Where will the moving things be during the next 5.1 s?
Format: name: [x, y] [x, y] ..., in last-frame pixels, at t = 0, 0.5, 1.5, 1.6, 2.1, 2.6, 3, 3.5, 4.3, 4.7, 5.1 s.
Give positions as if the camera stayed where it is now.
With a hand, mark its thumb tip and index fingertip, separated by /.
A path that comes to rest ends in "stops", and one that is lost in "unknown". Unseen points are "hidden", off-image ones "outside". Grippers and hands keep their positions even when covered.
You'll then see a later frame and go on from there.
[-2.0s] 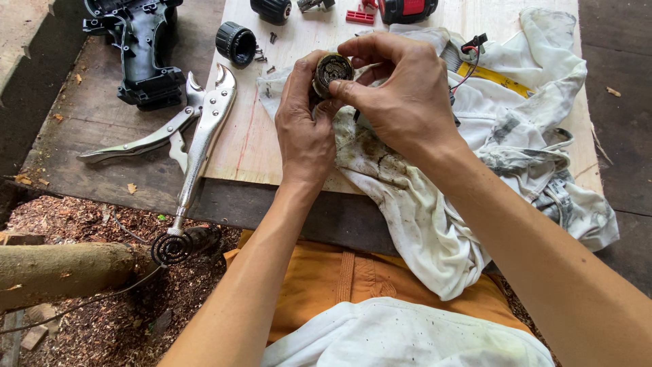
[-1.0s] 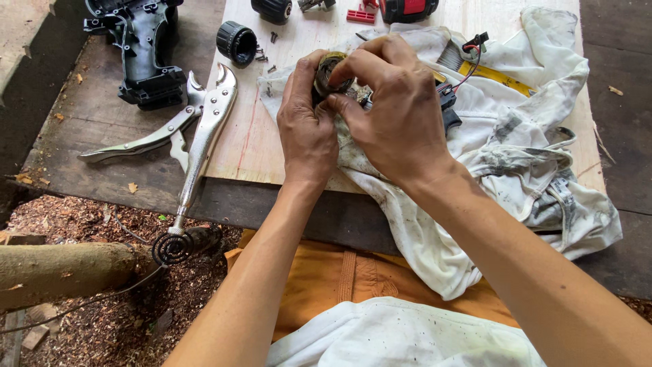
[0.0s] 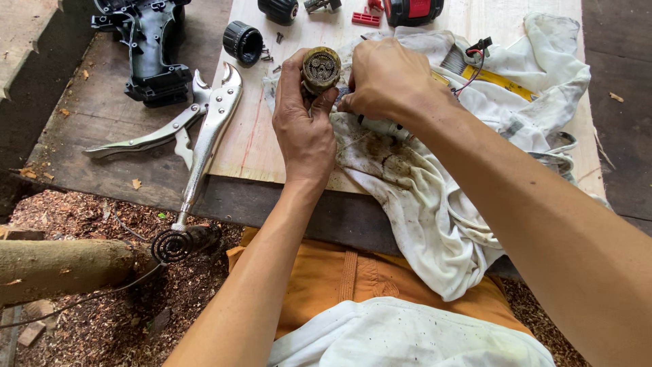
flat metal washer: [343, 93] [349, 80] [326, 70] stops
right hand: [348, 106]/[373, 91] [357, 73]/[359, 69] [334, 60]/[339, 46] [336, 56]/[341, 45] [346, 66]/[343, 63] [347, 78]/[344, 65] [344, 80]/[344, 61] [343, 81]/[339, 61] [327, 87]/[346, 66] [324, 77]/[342, 67] [323, 78]/[343, 63]

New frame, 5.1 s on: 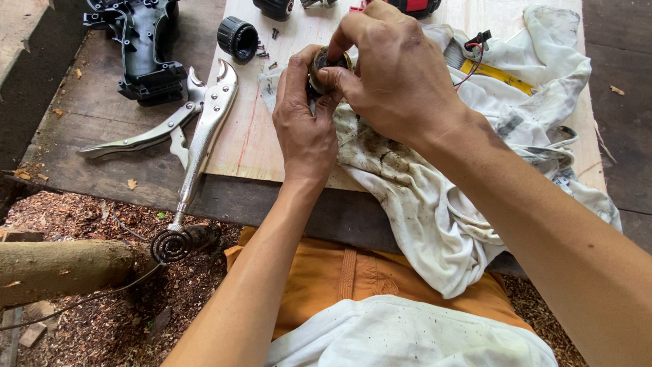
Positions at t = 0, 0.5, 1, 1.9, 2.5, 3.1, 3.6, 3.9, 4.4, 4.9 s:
greasy cylindrical drill gearbox: [323, 70] [323, 69] [321, 70] [324, 73] [326, 74] [328, 75] [327, 75] [330, 73] stops
flat metal washer: [326, 63] [326, 62] [325, 63] [327, 66] [330, 67] [332, 69] [330, 68] [333, 66] [341, 69] [342, 65]
right hand: [321, 73]/[341, 57] [322, 70]/[340, 56] [328, 78]/[343, 63] [342, 56]/[346, 48] [354, 54]/[363, 50] [339, 61]/[335, 53] [345, 57]/[351, 50] [344, 48]/[342, 43] [356, 86]/[354, 65] [353, 76]/[353, 56]

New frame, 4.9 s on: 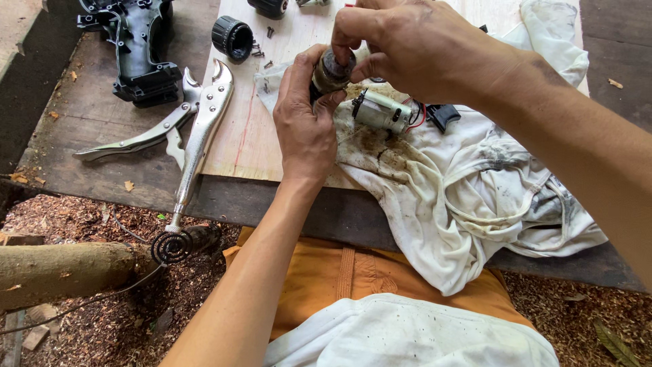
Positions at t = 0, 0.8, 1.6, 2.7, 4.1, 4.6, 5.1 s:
right hand: [349, 73]/[349, 54] [346, 75]/[350, 53] [349, 85]/[342, 65] [337, 84]/[342, 56] [337, 76]/[345, 62] [337, 74]/[348, 63] [330, 84]/[346, 62]

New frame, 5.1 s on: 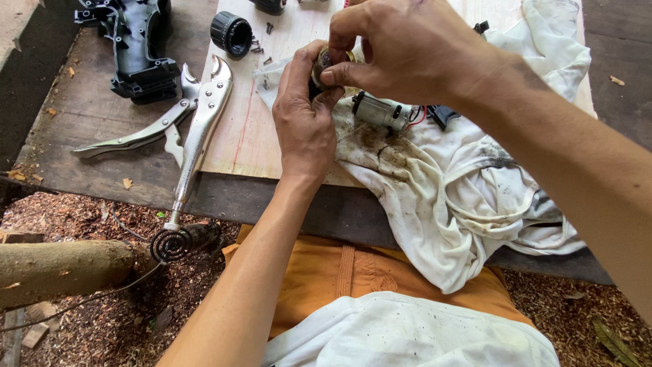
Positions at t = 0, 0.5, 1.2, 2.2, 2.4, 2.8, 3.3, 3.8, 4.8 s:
greasy cylindrical drill gearbox: [325, 68] [323, 69] [331, 62] [312, 63] [311, 70] [331, 58] [333, 64] [330, 64] [335, 73]
flat metal washer: [329, 61] [327, 62] [335, 58] [327, 47] [325, 57] hidden hidden hidden hidden
silver electric motor with wired trigger switch: [383, 111] [383, 111] [385, 109] [388, 104] [406, 83] [422, 69] [429, 83] stops
left hand: [338, 79]/[332, 41] [337, 79]/[331, 41] [349, 81]/[331, 43] [335, 93]/[312, 39] [328, 102]/[302, 54] [334, 87]/[323, 45] [345, 88]/[338, 43] [341, 88]/[332, 42] [353, 99]/[342, 53]
right hand: [330, 79]/[346, 57] [336, 70]/[342, 54] [387, 96]/[386, 89] [369, 128]/[394, 96] [385, 108]/[392, 78] [392, 99]/[396, 37] [400, 106]/[397, 30] [399, 98]/[403, 29] [407, 95]/[401, 30]

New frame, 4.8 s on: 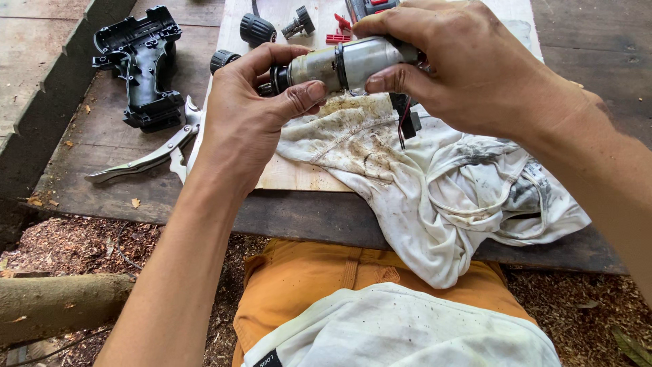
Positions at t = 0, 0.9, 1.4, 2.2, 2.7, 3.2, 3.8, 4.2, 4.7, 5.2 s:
greasy cylindrical drill gearbox: [310, 71] [311, 71] [312, 77] [312, 79] [313, 78] [312, 81] [325, 89] [327, 91] [329, 94] [336, 89]
silver electric motor with wired trigger switch: [373, 60] [371, 62] [376, 70] [375, 66] [376, 70] [376, 76] [384, 88] [389, 91] [390, 92] [396, 88]
left hand: [326, 92]/[316, 55] [317, 81]/[313, 58] [329, 104]/[316, 53] [324, 91]/[319, 64] [331, 101]/[322, 63] [334, 110]/[319, 59] [345, 105]/[336, 72] [351, 124]/[342, 70] [351, 125]/[342, 71] [357, 122]/[354, 65]
right hand: [372, 84]/[361, 29] [368, 83]/[357, 30] [370, 72]/[358, 52] [371, 99]/[356, 37] [367, 101]/[356, 45] [370, 115]/[358, 53] [363, 125]/[362, 77] [368, 130]/[373, 80] [365, 128]/[372, 85] [377, 121]/[388, 111]

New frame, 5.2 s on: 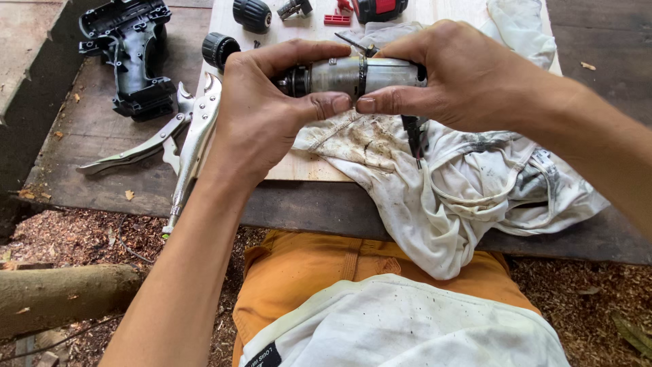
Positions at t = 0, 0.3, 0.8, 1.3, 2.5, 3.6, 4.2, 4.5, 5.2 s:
greasy cylindrical drill gearbox: [331, 77] [337, 58] [314, 74] [318, 67] [306, 77] [312, 115] [319, 123] [322, 124] [307, 115]
silver electric motor with wired trigger switch: [393, 76] [395, 67] [361, 85] [365, 80] [379, 42] [359, 71] [360, 77] [363, 81] [359, 96]
left hand: [353, 112]/[349, 52] [320, 41]/[313, 20] [283, 9]/[293, 27] outside/[293, 22] [270, 43]/[281, 54] [319, 70]/[321, 57] [328, 79]/[334, 64] [328, 76]/[336, 64] [296, 85]/[304, 89]
right hand: [374, 111]/[385, 101] [369, 114]/[375, 99] [349, 113]/[364, 92] [349, 112]/[369, 117] [345, 80]/[364, 51] [337, 99]/[354, 89] [338, 105]/[348, 88] [342, 107]/[351, 92] [357, 118]/[351, 85]

